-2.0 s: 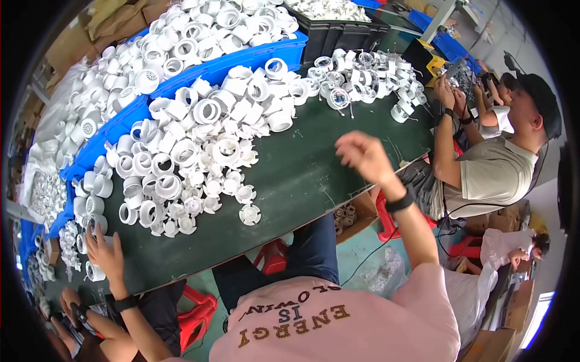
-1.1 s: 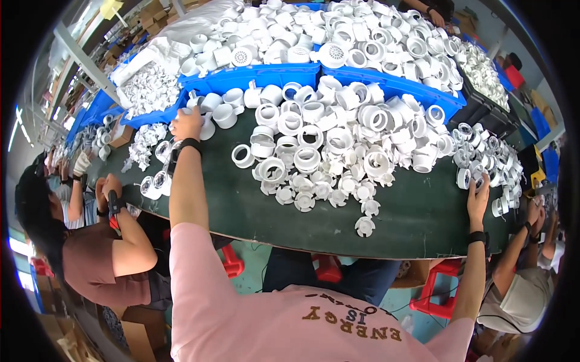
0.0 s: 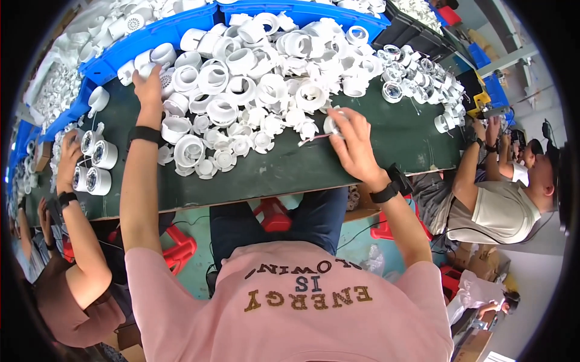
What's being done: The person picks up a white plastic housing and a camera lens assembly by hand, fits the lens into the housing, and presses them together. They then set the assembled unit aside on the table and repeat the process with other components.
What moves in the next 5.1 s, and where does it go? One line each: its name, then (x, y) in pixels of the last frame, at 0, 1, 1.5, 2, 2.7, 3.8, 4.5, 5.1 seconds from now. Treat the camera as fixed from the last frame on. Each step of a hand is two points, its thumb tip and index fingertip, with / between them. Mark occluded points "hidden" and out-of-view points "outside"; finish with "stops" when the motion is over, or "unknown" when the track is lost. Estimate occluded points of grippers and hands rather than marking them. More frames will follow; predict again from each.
camera lens assembly with wire: (333, 125) (351, 126) (302, 134) (221, 163) (253, 143) (292, 188) (288, 163) (320, 160)
white plastic ring sleeve: hidden hidden hidden (255, 60) (279, 151) (300, 188) (275, 146) (295, 152)
white pronged cap: hidden (347, 133) (300, 157) (241, 171) (259, 157) hidden hidden hidden
left hand: (159, 63)/(135, 71) (228, 144)/(191, 102) (287, 166)/(286, 144) (222, 147)/(244, 149) (241, 122)/(260, 124) (281, 181)/(285, 161) (140, 83)/(125, 101) (124, 71)/(133, 80)
right hand: (333, 138)/(329, 115) (358, 131)/(354, 113) (326, 145)/(302, 114) (264, 70)/(268, 55) (293, 167)/(281, 126) (299, 214)/(296, 145) (299, 147)/(275, 124) (320, 149)/(299, 136)

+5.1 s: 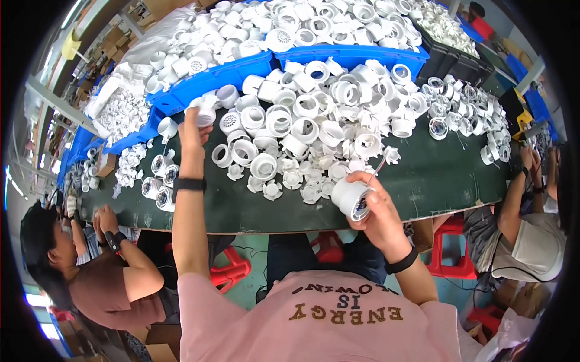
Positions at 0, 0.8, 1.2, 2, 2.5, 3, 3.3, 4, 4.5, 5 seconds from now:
camera lens assembly with wire: (359, 205) (356, 221) (360, 220) (256, 196) (166, 198) stops
white vented housing: (204, 115) (334, 222) (339, 223) (255, 200) (205, 201) (170, 201) stops
camera lens assembly with wire: (438, 128) (438, 128) (438, 128) (438, 128) (400, 144) (412, 148) (409, 150) (364, 212) (358, 210) (350, 217)
white plastic ring sleeve: hidden hidden hidden hidden hidden (413, 137) (413, 137) (444, 152) (375, 208) (366, 217)
white pronged cap: (391, 155) (391, 155) (391, 155) (391, 155) (391, 155) (391, 155) (395, 157) (367, 226) (364, 220) hidden
left hand: (195, 106)/(203, 114) (311, 194)/(335, 206) (316, 197)/(340, 213) (252, 189)/(255, 184) (182, 179)/(175, 180) (278, 214)/(272, 200) (285, 218)/(280, 204) (363, 208)/(368, 200) (352, 193)/(363, 199) (343, 200)/(354, 206)
right hand: (366, 192)/(350, 179) (349, 252)/(355, 195) (351, 245)/(358, 198) (393, 162)/(396, 134) (402, 156)/(404, 135) (412, 160)/(415, 141) (409, 161)/(413, 141) (440, 155)/(441, 135) (388, 192)/(367, 189) (374, 214)/(363, 192)

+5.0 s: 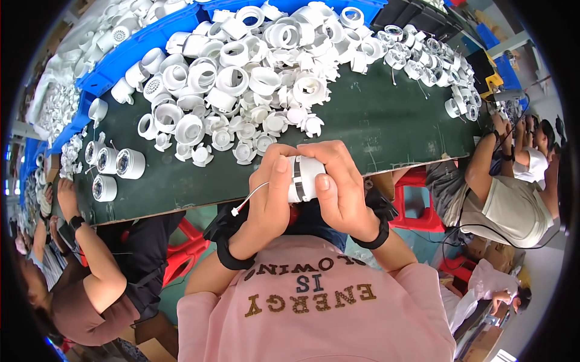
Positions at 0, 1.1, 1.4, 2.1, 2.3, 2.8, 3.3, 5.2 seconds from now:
camera lens assembly with wire: (292, 178) (283, 173) (313, 207) (324, 168) (277, 176) (299, 191) (262, 174) (123, 180)
white plastic ring sleeve: (312, 177) (286, 156) (304, 186) (299, 164) (249, 179) hidden hidden hidden
white vented housing: (122, 91) (122, 91) (115, 88) (135, 86) (217, 185) (276, 199) (261, 178) (134, 180)
left hand: (281, 157)/(298, 163) (301, 184)/(274, 135) (134, 87)/(119, 79) (145, 104)/(128, 80) (234, 207)/(231, 139) (286, 219)/(275, 167) (255, 172)/(244, 150) (347, 118)/(349, 109)
right hand: (322, 173)/(307, 146) (282, 186)/(298, 134) (327, 186)/(309, 166) (318, 190)/(314, 137) (285, 208)/(274, 141) (302, 223)/(297, 166) (313, 190)/(318, 145) (441, 87)/(430, 70)

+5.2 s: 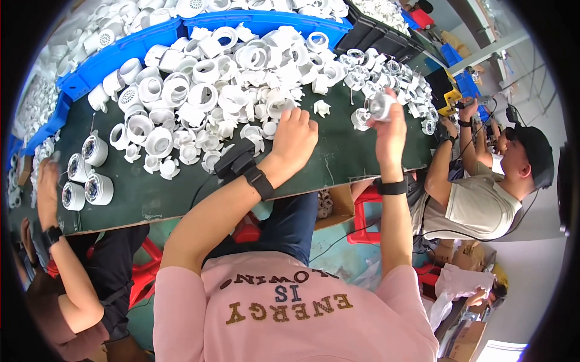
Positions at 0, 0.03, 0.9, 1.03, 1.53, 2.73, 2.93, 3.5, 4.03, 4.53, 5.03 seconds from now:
camera lens assembly with wire: (381, 106) (375, 108) (330, 102) (329, 103) (316, 136) (241, 175) (254, 176) (233, 181) (236, 190) (235, 197) (224, 179)
white plastic ring sleeve: hidden hidden hidden hidden hidden (282, 172) (277, 174) (256, 178) (260, 188) (257, 195) (239, 177)
white pronged cap: (321, 108) (321, 108) (324, 108) (323, 109) (301, 140) (255, 171) hidden hidden hidden hidden hidden
left hand: (308, 136)/(310, 128) (308, 133)/(309, 127) (311, 191)/(321, 182) (305, 202)/(313, 193) (290, 150)/(318, 169) (234, 155)/(244, 156) (267, 173)/(257, 153) (223, 163)/(241, 159) (230, 182)/(242, 165) (230, 192)/(240, 171) (215, 163)/(226, 156)
right hand: (397, 104)/(388, 90) (387, 106)/(379, 93) (332, 103)/(333, 89) (330, 105)/(330, 90) (329, 139)/(321, 114) (302, 147)/(270, 150) (292, 141)/(266, 151) (257, 192)/(260, 162) (257, 203)/(260, 166) (253, 215)/(255, 173) (243, 195)/(247, 156)

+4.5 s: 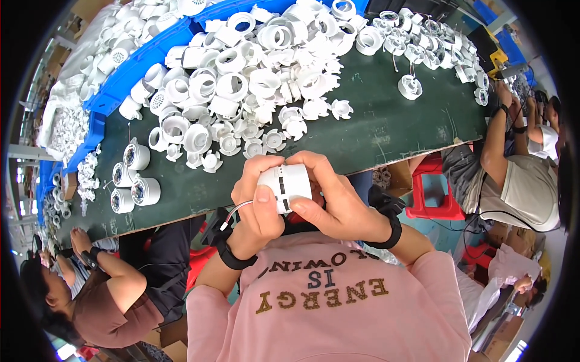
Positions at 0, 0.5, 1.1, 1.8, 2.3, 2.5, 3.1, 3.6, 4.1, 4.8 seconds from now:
camera lens assembly with wire: (273, 189) (258, 171) (303, 183) (289, 156) (281, 197) (283, 201) (163, 203) (154, 182) (146, 187) (134, 193)
white plastic ring sleeve: (296, 185) (278, 166) (289, 172) (267, 157) hidden hidden hidden hidden hidden hidden
white vented housing: (161, 102) (161, 102) (158, 100) (196, 138) (263, 201) (266, 207) (172, 201) (165, 182) (172, 166) (140, 194)
camera lens assembly with wire: (410, 87) (410, 87) (410, 87) (410, 87) (410, 87) (410, 87) (409, 85) (367, 100) (385, 93) (380, 95)
white pronged cap: (341, 110) (341, 110) (341, 110) (341, 110) (341, 110) (341, 110) (341, 110) (341, 110) (379, 104) (375, 103)
left hand: (266, 186)/(276, 160) (249, 156)/(263, 145) (159, 104)/(157, 85) (196, 157)/(187, 104) (253, 207)/(260, 166) (267, 226)/(264, 174) (158, 195)/(170, 189) (153, 184)/(144, 186) (174, 168)/(158, 152) (138, 185)/(118, 181)
right hand: (292, 206)/(293, 161) (284, 184)/(285, 143) (299, 189)/(296, 142) (293, 178)/(290, 126) (287, 224)/(281, 170) (287, 227)/(280, 173) (403, 96)/(402, 71) (361, 105)/(377, 90) (394, 96)/(387, 80) (387, 103)/(385, 83)

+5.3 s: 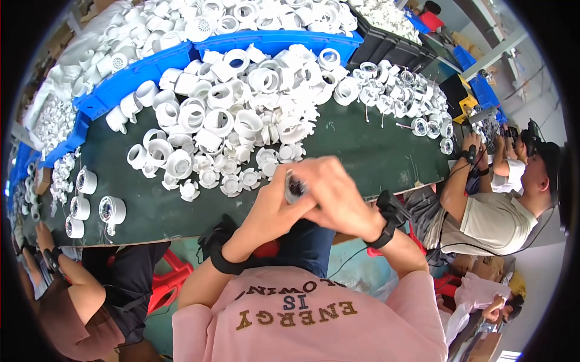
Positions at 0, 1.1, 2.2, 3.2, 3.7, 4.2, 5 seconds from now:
camera lens assembly with wire: (295, 186) (273, 200) (271, 194) (272, 216) (260, 231) (277, 204) (115, 205)
white plastic ring sleeve: hidden (298, 200) (276, 178) (248, 216) hidden hidden hidden
white vented housing: (117, 119) (117, 119) (117, 119) (149, 155) (239, 231) (255, 202) (124, 204)
left hand: (308, 197)/(295, 166) (264, 178)/(277, 186) (275, 212)/(257, 167) (128, 136)/(150, 131) (213, 215)/(232, 204) (240, 220)/(230, 187) (113, 197)/(116, 202)
right hand: (300, 200)/(300, 161) (289, 223)/(295, 183) (269, 206)/(281, 162) (272, 240)/(267, 191) (262, 252)/(261, 201) (264, 230)/(272, 187) (364, 104)/(370, 87)

